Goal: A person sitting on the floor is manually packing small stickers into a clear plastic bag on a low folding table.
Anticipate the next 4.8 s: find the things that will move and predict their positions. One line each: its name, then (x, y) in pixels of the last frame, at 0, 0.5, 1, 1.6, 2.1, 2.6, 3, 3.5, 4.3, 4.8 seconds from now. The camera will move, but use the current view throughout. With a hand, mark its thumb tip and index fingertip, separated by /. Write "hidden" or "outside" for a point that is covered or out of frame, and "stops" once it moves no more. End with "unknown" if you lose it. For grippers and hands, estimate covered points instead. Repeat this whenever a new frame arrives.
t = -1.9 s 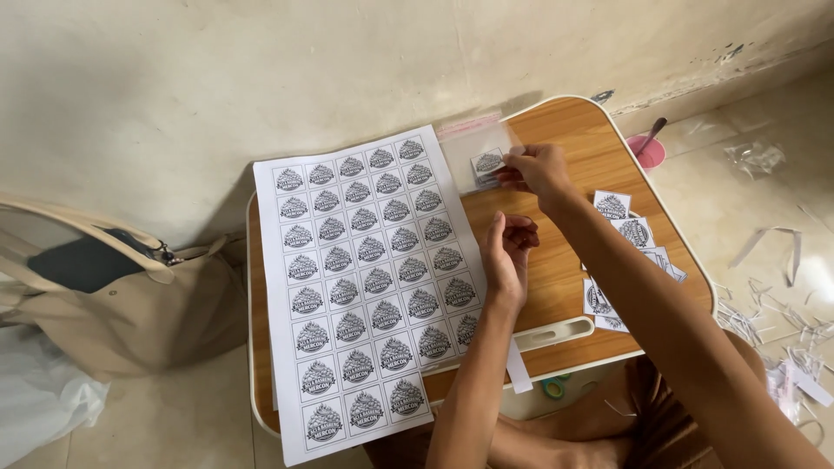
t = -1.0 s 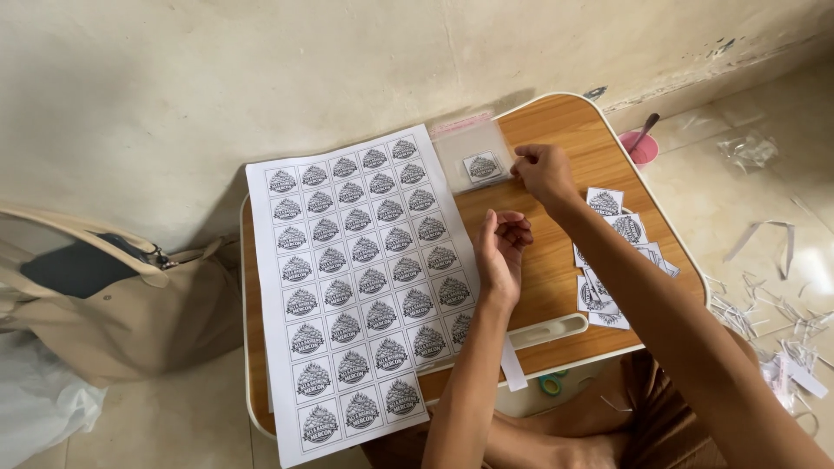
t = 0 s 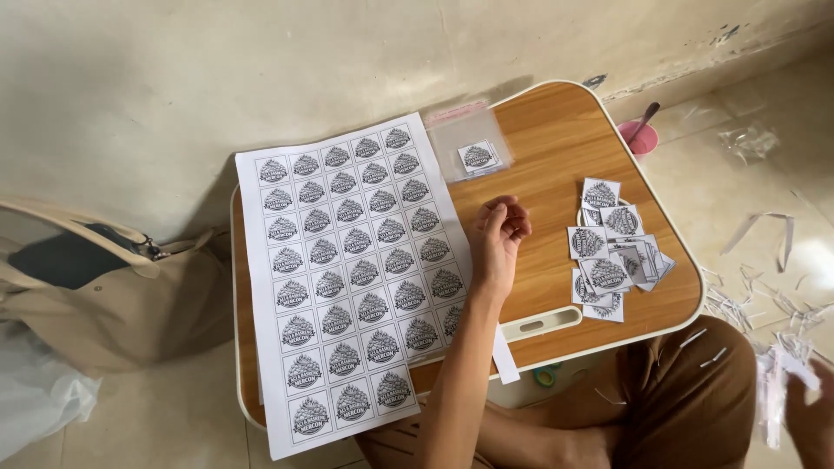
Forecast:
empty clear plastic bag: hidden hidden (812, 371) (612, 161) (547, 171) (496, 172) (485, 177) (485, 174) (489, 182) (497, 172)
left hand: (508, 208)/(514, 199) (503, 206)/(511, 198) (504, 207)/(512, 199) (494, 187)/(527, 181) (517, 201)/(524, 193) (485, 199)/(493, 186) (467, 194)/(479, 173) (462, 193)/(484, 162) (489, 190)/(485, 186) (509, 168)/(499, 165)
right hand: (794, 373)/(816, 360) (715, 405)/(741, 387) outside/(833, 364) (627, 144)/(582, 140) (572, 147)/(537, 133) (555, 163)/(560, 136) (478, 204)/(485, 181) (502, 178)/(497, 167) (494, 171)/(493, 191) (510, 167)/(507, 169)

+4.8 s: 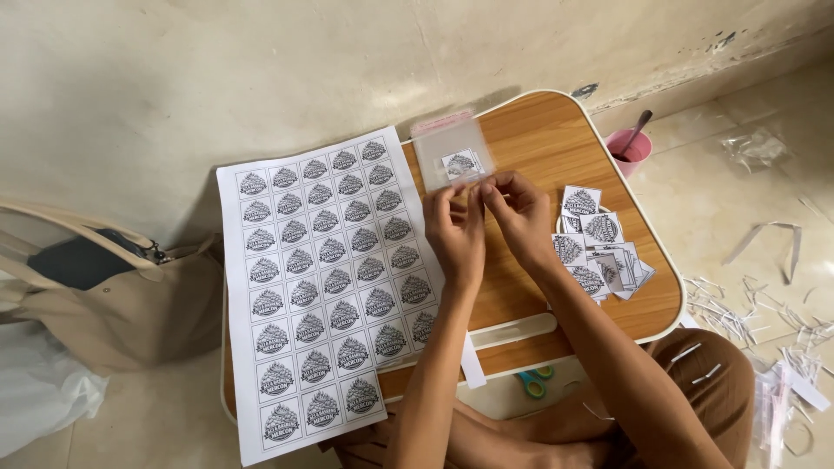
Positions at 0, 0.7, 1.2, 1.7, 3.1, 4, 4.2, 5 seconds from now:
empty clear plastic bag: (467, 193) (473, 183) (468, 177) (459, 166) (448, 173) (456, 172) (468, 181) (461, 193)
left hand: (478, 189)/(468, 186) (437, 183)/(437, 172) (449, 186)/(450, 171) (448, 188)/(448, 174) (451, 189)/(453, 166) (453, 184)/(462, 164) (461, 183)/(470, 161) (454, 184)/(454, 166)
right hand: (479, 188)/(478, 190) (513, 173)/(512, 176) (496, 181)/(529, 150) (506, 182)/(499, 170) (509, 187)/(501, 174) (497, 186)/(486, 181) (488, 189)/(489, 184) (524, 168)/(487, 168)

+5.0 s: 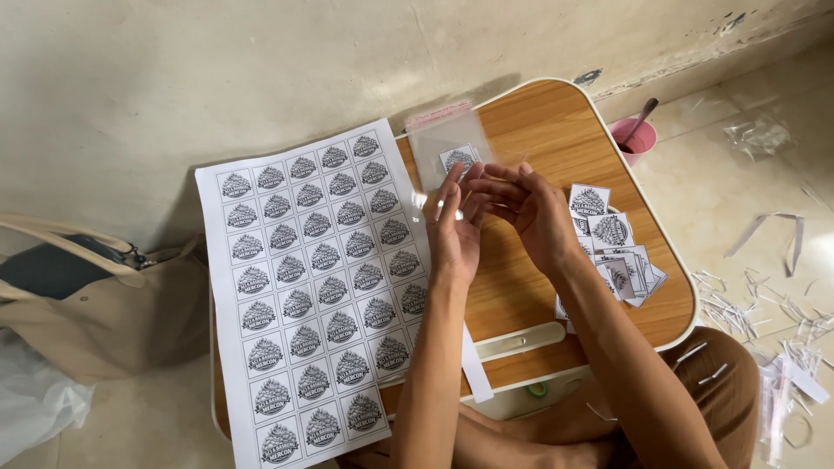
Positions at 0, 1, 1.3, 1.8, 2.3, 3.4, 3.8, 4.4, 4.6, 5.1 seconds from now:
empty clear plastic bag: (461, 193) (473, 204) (475, 206) (478, 208) (471, 196) (453, 209) (444, 210) (452, 214) (455, 211) (459, 213)
square white logo sticker: (581, 249) (581, 249) (581, 249) (581, 249) (581, 249) (581, 249) (581, 249) (581, 249) (581, 249) (559, 252)
left hand: (453, 183)/(453, 164) (431, 186)/(441, 155) (424, 185)/(445, 155) (426, 192)/(450, 159) (460, 186)/(450, 154) (412, 186)/(422, 164) (404, 189)/(415, 170) (417, 197)/(425, 173) (419, 196)/(428, 172) (418, 190)/(431, 169)
right hand: (528, 167)/(488, 166) (538, 165)/(476, 165) (524, 168)/(463, 177) (534, 170)/(474, 170) (519, 173)/(472, 171) (517, 169)/(464, 192) (609, 157)/(562, 153) (650, 291)/(649, 280) (631, 278)/(633, 258) (562, 268)/(582, 237)

